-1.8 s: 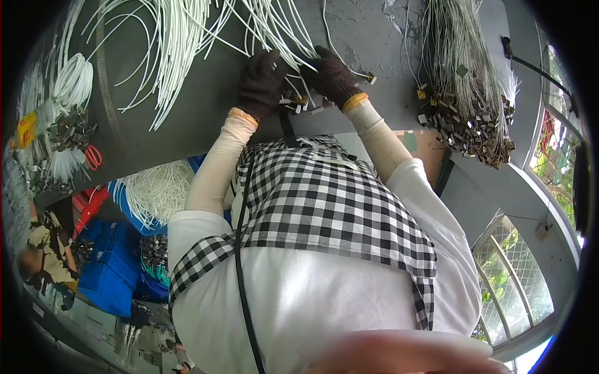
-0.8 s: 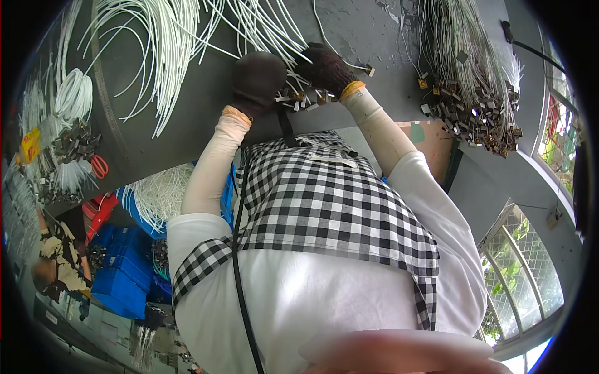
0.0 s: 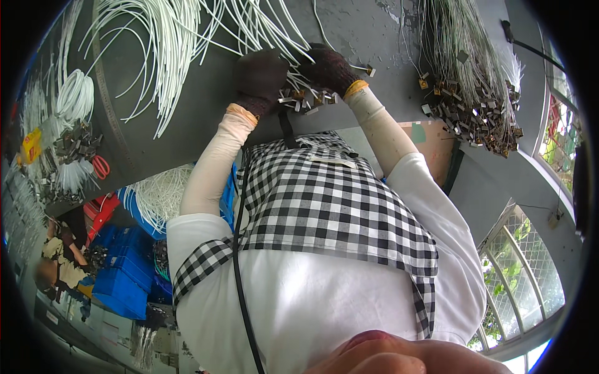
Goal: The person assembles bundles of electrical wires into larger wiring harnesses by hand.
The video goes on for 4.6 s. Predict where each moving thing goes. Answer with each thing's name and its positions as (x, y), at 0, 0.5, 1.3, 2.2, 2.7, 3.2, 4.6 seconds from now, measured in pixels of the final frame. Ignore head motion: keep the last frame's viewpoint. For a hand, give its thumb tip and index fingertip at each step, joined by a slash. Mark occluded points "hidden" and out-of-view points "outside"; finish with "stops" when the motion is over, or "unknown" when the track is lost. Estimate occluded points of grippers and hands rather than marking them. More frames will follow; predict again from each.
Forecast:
white-sleeved wire bundle with brass connectors: (262, 31) (263, 30) (257, 25) (255, 24) (262, 24) (269, 21) (276, 17)
left hand: (280, 82)/(287, 64) (278, 75)/(286, 58) (279, 79)/(282, 48) (279, 75)/(283, 50) (250, 66)/(237, 57) (283, 50)/(295, 44) (317, 67)/(314, 48)
right hand: (300, 69)/(301, 61) (304, 68)/(302, 61) (302, 70)/(301, 54) (303, 71)/(303, 60) (343, 37)/(344, 28) (297, 26)/(298, 42) (280, 42)/(286, 34)

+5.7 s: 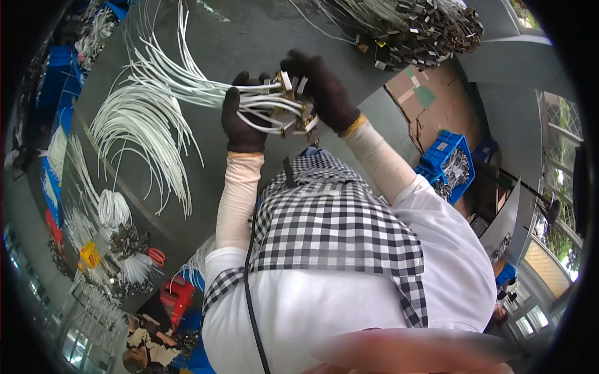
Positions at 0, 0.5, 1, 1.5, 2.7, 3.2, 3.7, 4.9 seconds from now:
white-sleeved wire bundle with brass connectors: (206, 92) (217, 79) (225, 89) (213, 98) (213, 104) (207, 107) (221, 105) (222, 107)
left hand: (234, 89)/(247, 74) (239, 83)/(264, 64) (247, 94)/(267, 79) (242, 96)/(256, 83) (239, 101)/(259, 88) (229, 106)/(251, 86) (258, 102)/(261, 92) (265, 106)/(267, 97)
right hand: (314, 70)/(298, 60) (305, 108)/(310, 83) (320, 82)/(317, 70) (306, 94)/(298, 73) (284, 93)/(268, 93) (299, 97)/(281, 99) (316, 83)/(290, 89) (324, 89)/(298, 90)

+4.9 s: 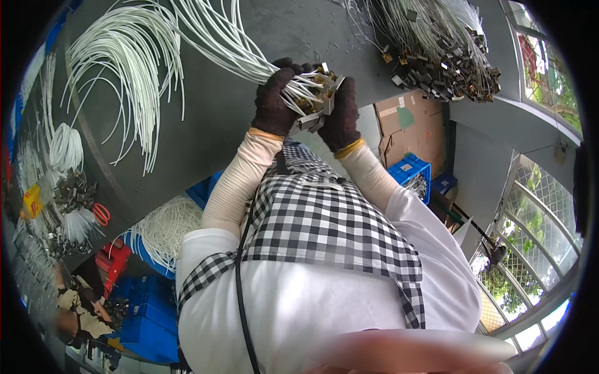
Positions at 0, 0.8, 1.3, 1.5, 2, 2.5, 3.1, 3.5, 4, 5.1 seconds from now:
white-sleeved wire bundle with brass connectors: (241, 58) (233, 56) (272, 50) (277, 42) (270, 55) (283, 49) (285, 46) (270, 45) (257, 51) (305, 17)
left hand: (288, 74)/(293, 66) (286, 100)/(280, 87) (209, 139)/(198, 111) (178, 144)/(190, 120) (200, 125)/(225, 107) (193, 132)/(216, 108) (202, 120)/(229, 99) (193, 120)/(221, 100) (192, 114)/(212, 98) (333, 20)/(336, 27)
right hand: (353, 82)/(322, 72) (266, 91)/(278, 66) (253, 89)/(247, 79) (255, 74)/(250, 71) (244, 78)/(245, 74) (251, 67)/(251, 72) (257, 63)/(255, 71) (244, 60)/(246, 66) (237, 64)/(237, 69) (340, 141)/(348, 130)

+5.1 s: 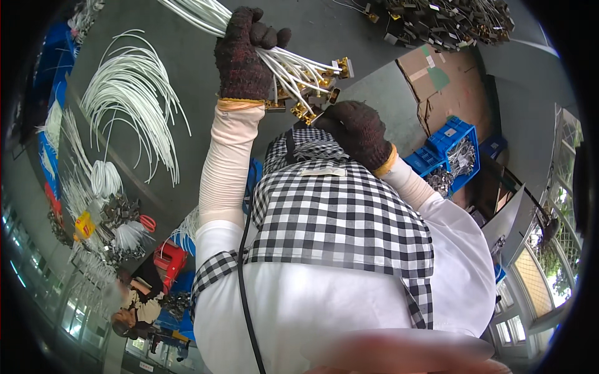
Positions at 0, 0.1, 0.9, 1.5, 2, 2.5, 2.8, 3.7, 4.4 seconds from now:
white-sleeved wire bundle with brass connectors: (220, 26) (219, 20) (210, 39) (220, 39) (187, 46) (143, 125) (112, 148) (51, 223) (78, 99)
left hand: (247, 14)/(260, 17) (247, 11)/(261, 16) (244, 29)/(257, 30) (258, 33)/(268, 35) (256, 117)/(249, 107) (196, 177)/(199, 175) (181, 210)/(186, 211) (157, 261)/(162, 253) (125, 167)/(92, 164)
right hand: (321, 126)/(326, 114) (327, 124)/(332, 112) (351, 53)/(322, 46) (343, 78)/(336, 68) (205, 94)/(193, 99) (126, 124)/(126, 116) (87, 133)/(85, 127) unknown

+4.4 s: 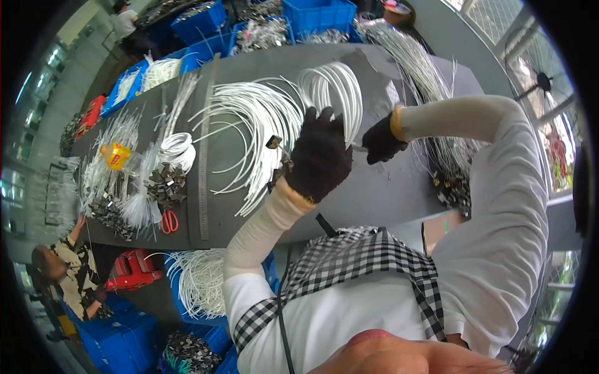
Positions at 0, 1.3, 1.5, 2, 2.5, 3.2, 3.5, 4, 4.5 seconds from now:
white-sleeved wire bundle with brass connectors: (337, 89) (346, 182) (345, 183) (308, 194) (318, 187) (318, 172) (313, 164) (305, 160) (298, 169)
left hand: (348, 146)/(343, 121) (328, 206)/(320, 209) (326, 198)/(317, 199) (290, 203)/(292, 204) (327, 185)/(322, 180) (317, 177)/(318, 177) (309, 173)/(309, 172) (303, 170)/(297, 170) (301, 174)/(294, 172)
right hand: (372, 163)/(387, 161) (325, 194)/(320, 190) (324, 193)/(320, 187) (351, 179)/(351, 172) (342, 175)/(340, 172) (508, 203)/(510, 201) (497, 222)/(494, 222) (493, 204)/(494, 208) (426, 244)/(423, 246)

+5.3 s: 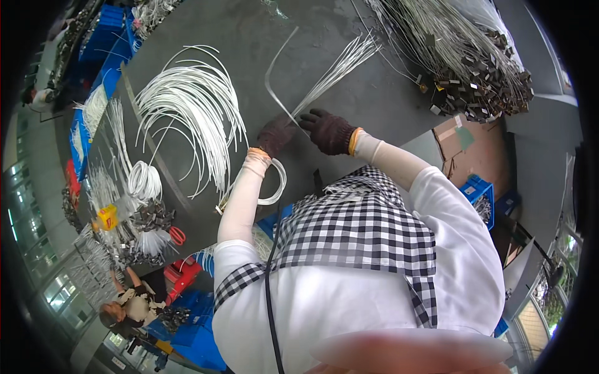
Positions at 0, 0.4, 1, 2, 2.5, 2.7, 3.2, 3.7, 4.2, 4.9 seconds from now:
thin white tie strip: (271, 89) (286, 107) (285, 110) (287, 117) (276, 100) (273, 93) (293, 121) (266, 103) (273, 109) (293, 115)
left hand: (294, 123)/(290, 119) (286, 111)/(289, 120) (285, 135)/(291, 130) (285, 116)/(288, 117) (293, 124)/(298, 120) (291, 118)/(295, 118) (288, 119)/(294, 114) (280, 115)/(284, 113) (266, 108)/(270, 111) (295, 122)/(295, 120)
right hand: (320, 140)/(311, 132) (330, 153)/(321, 142) (295, 114)/(292, 109) (312, 100)/(305, 97) (262, 92)/(262, 87) (292, 107)/(293, 101) (303, 121)/(307, 118) (297, 115)/(291, 111) (303, 124)/(301, 120) (292, 106)/(292, 103)

